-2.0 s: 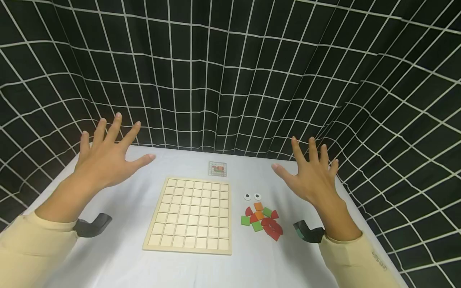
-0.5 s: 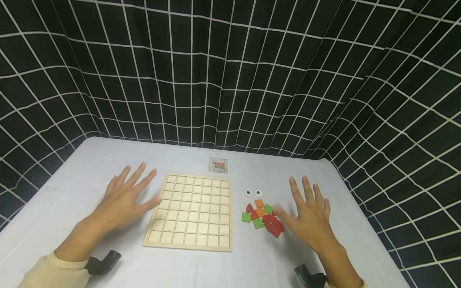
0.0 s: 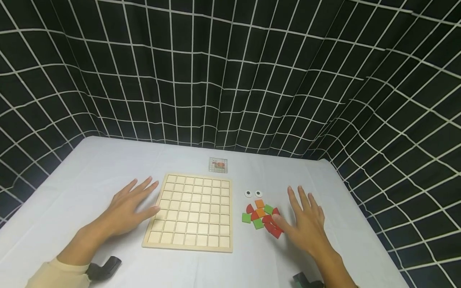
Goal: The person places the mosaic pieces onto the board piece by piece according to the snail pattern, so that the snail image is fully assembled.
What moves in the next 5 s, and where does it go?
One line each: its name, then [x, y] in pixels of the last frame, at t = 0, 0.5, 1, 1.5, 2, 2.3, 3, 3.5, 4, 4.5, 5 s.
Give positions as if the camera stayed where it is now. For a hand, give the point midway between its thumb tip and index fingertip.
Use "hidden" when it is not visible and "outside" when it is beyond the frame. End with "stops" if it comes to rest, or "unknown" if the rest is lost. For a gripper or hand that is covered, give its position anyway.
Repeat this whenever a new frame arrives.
left hand: [163, 195] [164, 205] stops
right hand: [286, 201] [286, 206] [289, 209] [287, 209] [284, 212] [282, 213] [283, 216] [286, 214] [285, 213] [284, 213] [280, 207]

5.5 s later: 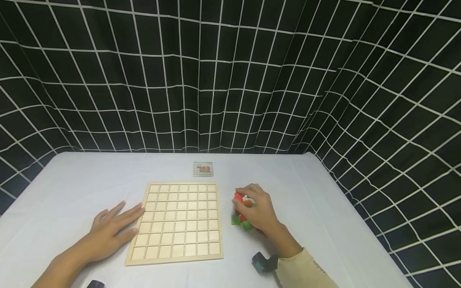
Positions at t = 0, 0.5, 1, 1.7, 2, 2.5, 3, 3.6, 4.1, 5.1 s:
red quarter-circle mosaic piece: [238, 198] [214, 197] [205, 199] [203, 205] stops
right hand: [239, 197] [214, 195] [205, 198] [203, 204] [202, 205] [205, 203] [205, 201] [237, 193] [260, 202] [267, 231]

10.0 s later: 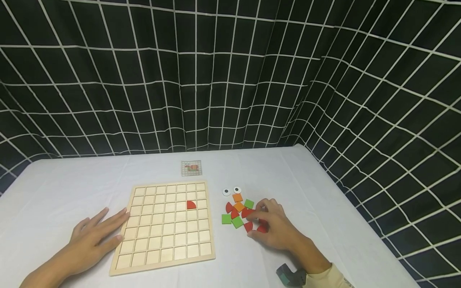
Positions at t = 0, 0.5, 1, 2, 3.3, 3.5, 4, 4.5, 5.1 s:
red quarter-circle mosaic piece: [249, 226] [249, 226] [250, 224] [208, 208] [191, 215] stops
right hand: [252, 227] [251, 229] [251, 227] [210, 212] [191, 217] stops

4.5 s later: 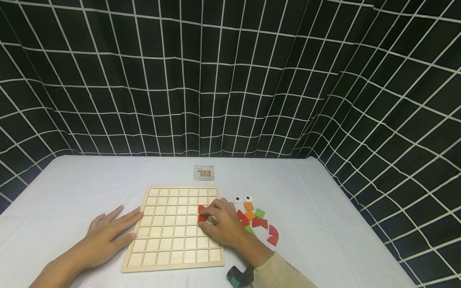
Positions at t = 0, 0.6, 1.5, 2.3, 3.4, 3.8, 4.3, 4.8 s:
orange square mosaic piece: [250, 215] [250, 215] [250, 215] [250, 215] [251, 213] [252, 213] [252, 209] [247, 203]
right hand: [203, 220] [204, 223] [227, 202] [258, 202] [255, 212] [255, 215] [256, 211] [250, 206]

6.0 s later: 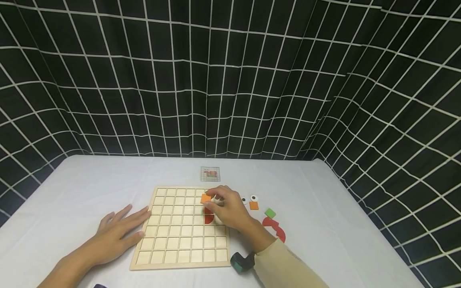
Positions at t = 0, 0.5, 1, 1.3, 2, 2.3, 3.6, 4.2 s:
orange square mosaic piece: [206, 198] [200, 199] [198, 202] [198, 207] stops
right hand: [209, 200] [205, 201] [201, 203] [201, 208] [201, 210] [203, 207] [262, 190] [259, 207]

